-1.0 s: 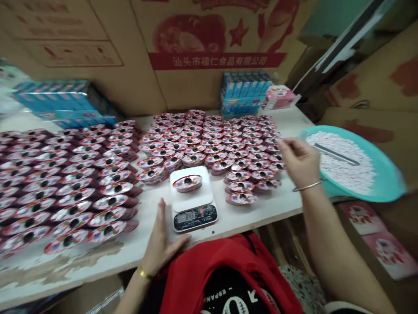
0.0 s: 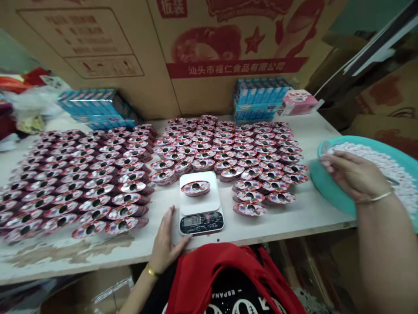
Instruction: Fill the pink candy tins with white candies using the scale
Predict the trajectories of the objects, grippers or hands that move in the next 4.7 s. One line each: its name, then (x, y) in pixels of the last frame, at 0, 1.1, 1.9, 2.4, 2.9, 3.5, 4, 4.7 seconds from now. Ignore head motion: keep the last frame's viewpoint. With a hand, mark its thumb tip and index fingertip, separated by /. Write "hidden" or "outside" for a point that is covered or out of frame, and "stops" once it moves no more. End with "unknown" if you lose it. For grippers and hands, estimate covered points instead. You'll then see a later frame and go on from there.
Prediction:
pink oval candy tin: (195, 188) (195, 188) (195, 188) (198, 187) (196, 190) (206, 195) (231, 177) (312, 182)
handful of white candies: hidden hidden hidden (287, 170) (211, 205) (220, 208) (255, 241) hidden
left hand: (188, 233)/(172, 208) (189, 239)/(171, 210) (190, 224)/(172, 201) (200, 193)/(195, 181) (195, 196)/(196, 185) (199, 198)/(205, 191) (234, 183)/(233, 169) (314, 191)/(312, 179)
right hand: (320, 154)/(319, 160) (317, 143)/(326, 144) unknown

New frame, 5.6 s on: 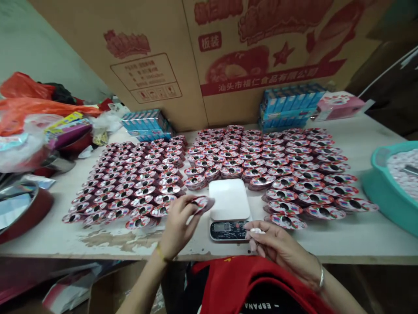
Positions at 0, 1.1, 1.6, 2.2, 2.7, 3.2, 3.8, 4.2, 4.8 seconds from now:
pink oval candy tin: (200, 205) (230, 195) stops
left hand: (198, 213)/(199, 212) (204, 225)/(202, 217) stops
right hand: (251, 232)/(246, 229) (233, 191)/(230, 193) (229, 195)/(226, 192) (232, 178)/(229, 174) (387, 184)/(417, 195) unknown

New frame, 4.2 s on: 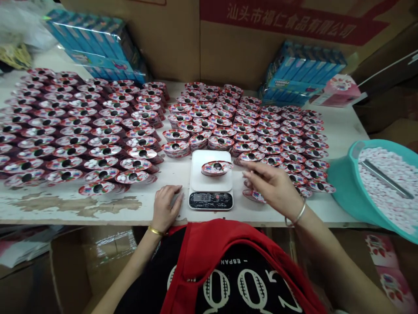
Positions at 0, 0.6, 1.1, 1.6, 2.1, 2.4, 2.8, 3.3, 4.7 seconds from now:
pink oval candy tin: (216, 167) (216, 167) (216, 167) (190, 107) (175, 161) stops
pink oval candy tin: (133, 176) (133, 176) (133, 176) (133, 176) (133, 176) (135, 181) (159, 181) (214, 167) (215, 167)
handful of white candies: hidden hidden hidden (250, 189) (242, 192) (241, 198) (231, 204) (242, 178) (237, 187)
left hand: (182, 194)/(182, 188) (182, 194)/(182, 188) (187, 189)/(185, 175) (187, 123)/(190, 109) (170, 166)/(173, 157) (141, 185)/(138, 175) (155, 186)/(157, 183) (214, 174)/(214, 155) (201, 177)/(204, 164)
right hand: (243, 171)/(236, 163) (229, 185)/(224, 166) (225, 178)/(220, 164) (258, 186)/(248, 181) (246, 189)/(237, 185) (236, 197)/(229, 192) (226, 203)/(221, 201) (233, 178)/(228, 176) (239, 181)/(234, 179)

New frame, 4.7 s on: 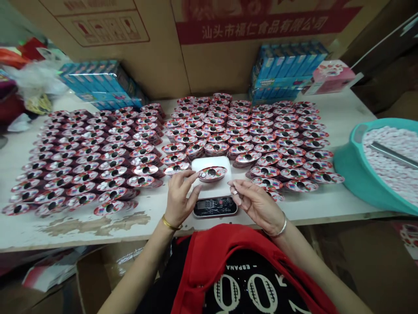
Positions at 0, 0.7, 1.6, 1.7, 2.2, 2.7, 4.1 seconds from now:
pink oval candy tin: (212, 174) (213, 172) (216, 172) (214, 172) (175, 185) (170, 183) (170, 183)
pink oval candy tin: (141, 181) (141, 181) (141, 181) (141, 181) (141, 181) (142, 186) (212, 174)
handful of white candies: (234, 190) (221, 200) (224, 208) (226, 211) hidden hidden hidden
left hand: (200, 185)/(201, 172) (205, 174)/(205, 174) (220, 183)/(219, 163) (215, 180)/(216, 164) (176, 190)/(175, 177) (140, 193)/(141, 190) (168, 194)/(166, 187)
right hand: (235, 184)/(230, 183) (220, 190)/(214, 192) (220, 196)/(215, 202) (222, 202)/(217, 204) (224, 211)/(220, 211) (219, 215)/(216, 211) (223, 185)/(223, 185)

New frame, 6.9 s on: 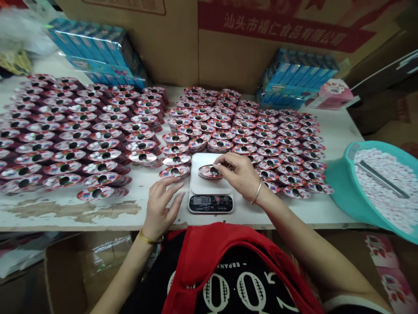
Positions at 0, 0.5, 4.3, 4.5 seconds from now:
left hand: (181, 194)/(185, 184) (193, 181)/(197, 170) (177, 167)/(179, 155) (182, 175)/(183, 164)
right hand: (217, 164)/(214, 168) (298, 160)/(302, 156) unknown

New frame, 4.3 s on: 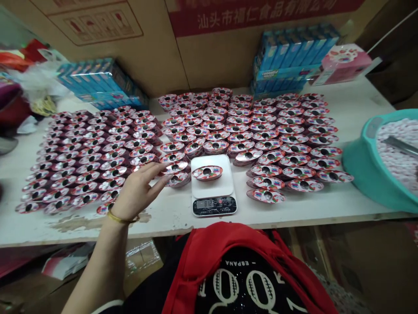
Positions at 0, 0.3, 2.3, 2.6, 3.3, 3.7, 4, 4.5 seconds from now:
pink oval candy tin: (208, 173) (208, 173) (208, 173) (208, 173) (208, 173) (191, 142) (151, 91) (139, 113)
left hand: (171, 177)/(173, 165) (176, 184)/(178, 172) (206, 190)/(208, 172) (198, 185)/(199, 170) (191, 189)/(193, 176) (189, 147)/(192, 135) (155, 99)/(153, 89) (148, 114)/(148, 112)

